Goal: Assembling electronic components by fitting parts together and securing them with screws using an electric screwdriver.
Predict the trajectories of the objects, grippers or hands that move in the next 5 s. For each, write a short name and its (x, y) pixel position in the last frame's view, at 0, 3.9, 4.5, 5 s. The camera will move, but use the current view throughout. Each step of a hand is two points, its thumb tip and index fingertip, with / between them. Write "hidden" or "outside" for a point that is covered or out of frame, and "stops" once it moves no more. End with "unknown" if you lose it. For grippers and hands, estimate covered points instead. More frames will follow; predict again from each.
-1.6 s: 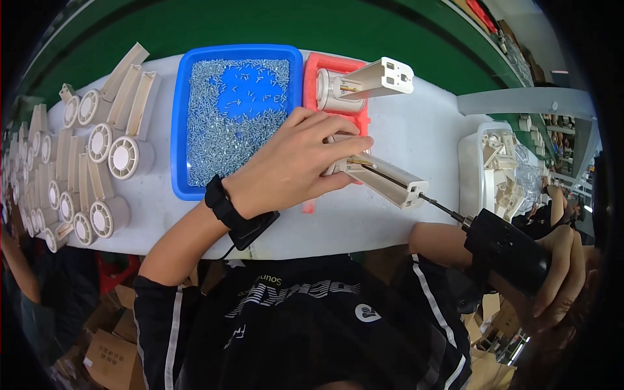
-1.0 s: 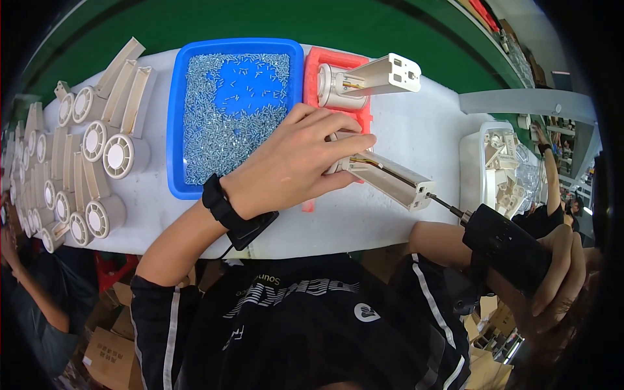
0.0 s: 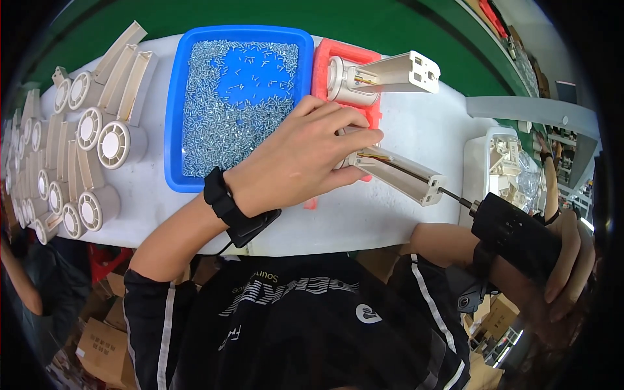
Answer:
black electric screwdriver: (517, 237) hidden (549, 271) (549, 239)
left hand: (354, 170)/(372, 145) (351, 174)/(379, 144) (345, 171)/(374, 138) (357, 101)/(354, 57)

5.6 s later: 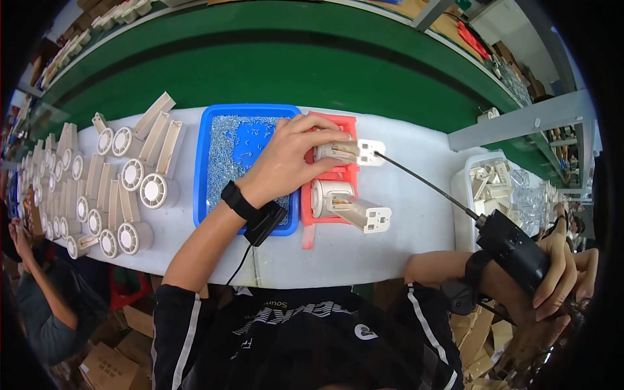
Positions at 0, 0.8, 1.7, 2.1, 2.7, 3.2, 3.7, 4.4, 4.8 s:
black electric screwdriver: (519, 253) (476, 215) (479, 218) (468, 209) (481, 219) (470, 208) (471, 209) (463, 210) (472, 218)
left hand: (335, 164)/(345, 142) (335, 171)/(344, 157) (335, 170)/(342, 160) (333, 170)/(340, 162) (333, 166)/(334, 144) stops
right hand: (547, 329)/(572, 297) (533, 308)/(572, 243) (537, 308)/(574, 243) (528, 300)/(573, 232) (554, 289)/(585, 248) (529, 301)/(570, 245) (531, 296)/(574, 242) (521, 296)/(566, 257) (532, 289)/(570, 246)

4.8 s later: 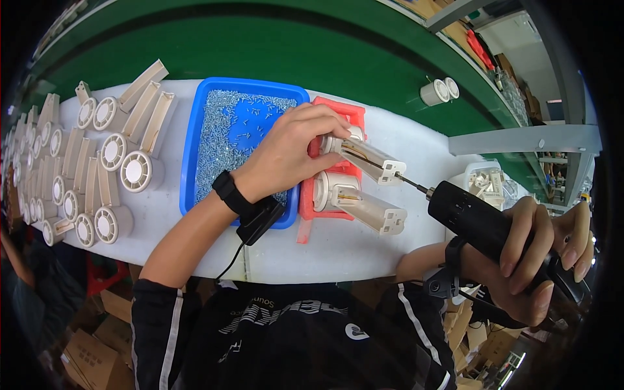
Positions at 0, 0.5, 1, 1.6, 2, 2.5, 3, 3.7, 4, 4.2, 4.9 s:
black electric screwdriver: (486, 229) (478, 226) (495, 228) (480, 260) (445, 264) (417, 250) (417, 252) (420, 252) (420, 253) (421, 252) (439, 253)
white handheld fan assembly: (350, 200) (350, 200) (350, 200) (360, 183) (378, 120) (222, 13) (246, 23) (376, 165) (363, 182) (367, 167) (218, 16)
white handheld fan assembly: (355, 151) (353, 151) (355, 149) (384, 168) (435, 131) (237, 5) outside (405, 129) (390, 137) (383, 120) outside
left hand: (336, 158)/(342, 137) (333, 157)/(340, 139) (333, 155)/(342, 135) (358, 206)/(373, 174) (388, 113)/(401, 69) (224, 25)/(226, 7) (249, 28)/(250, 9) (364, 166)/(374, 132) (350, 180)/(367, 142) (357, 160)/(364, 116) (290, 35)/(292, 10)
right hand: (535, 301)/(569, 267) (527, 299)/(566, 272) (534, 287)/(565, 270) (498, 254)/(507, 262) (451, 268)/(462, 268) (420, 254)/(421, 247) (420, 256)/(421, 247) (425, 257)/(425, 246) (426, 259)/(425, 246) (427, 259)/(426, 246) (446, 264)/(442, 249)

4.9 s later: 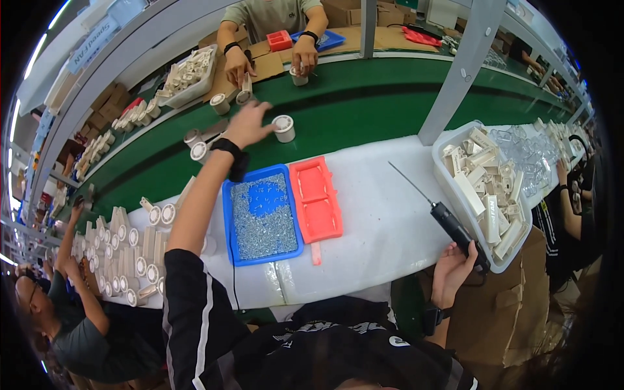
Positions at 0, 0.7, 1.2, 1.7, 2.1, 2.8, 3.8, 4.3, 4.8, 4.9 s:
black electric screwdriver: (457, 233) (412, 177) stops
white cylindrical fan head: (283, 129) (329, 211) (318, 217) (303, 218) (300, 220) (304, 219) (306, 218) (313, 218) stops
white plastic fan handle: hidden hidden hidden (376, 203) (315, 210) (340, 191) (313, 211) (304, 211) stops
left hand: (267, 129)/(259, 111) (309, 226)/(321, 191) (321, 235)/(328, 203) (322, 226)/(330, 220) (326, 226)/(333, 219) (326, 223)/(327, 215) (331, 234)/(308, 217) (332, 239)/(307, 227) (333, 240)/(315, 227) (334, 239)/(317, 225)
right hand: (471, 239)/(463, 228) (442, 203)/(434, 193) (490, 221)/(503, 207) (398, 198)/(391, 176) (345, 225)/(363, 170) (364, 195)/(379, 158) (344, 222)/(345, 189) (345, 219)/(337, 200) (341, 218)/(340, 200) (338, 220)/(340, 201)

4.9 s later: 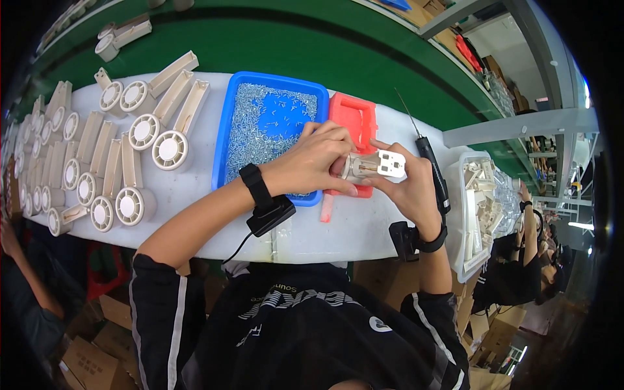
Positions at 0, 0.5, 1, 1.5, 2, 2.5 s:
black electric screwdriver: (433, 173) (433, 173) (425, 171) (449, 186) (486, 182) (490, 165)
white plastic fan handle: (379, 165) (400, 170) (398, 176) stops
left hand: (351, 197)/(336, 174) (334, 186)/(323, 162) (336, 157)/(323, 141) (288, 76)/(290, 138) (327, 134)/(303, 141) (325, 101)/(328, 147)
right hand: (367, 180)/(379, 161) (367, 182)/(385, 148) (428, 208)/(443, 198) (464, 225)/(474, 215) (526, 203)/(530, 224) (516, 192)/(511, 165)

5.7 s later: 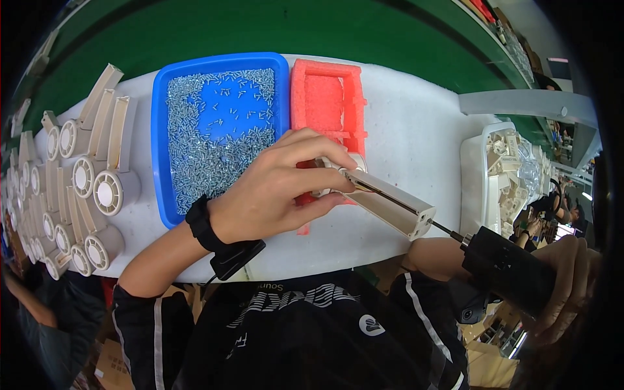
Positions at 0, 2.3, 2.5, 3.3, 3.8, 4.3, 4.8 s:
black electric screwdriver: hidden hidden hidden (517, 259) (516, 284) (513, 280) (503, 280)
left hand: (328, 202)/(347, 193) (334, 201)/(351, 172) (335, 202)/(352, 173) (335, 202)/(349, 174) (334, 206)/(351, 180) stops

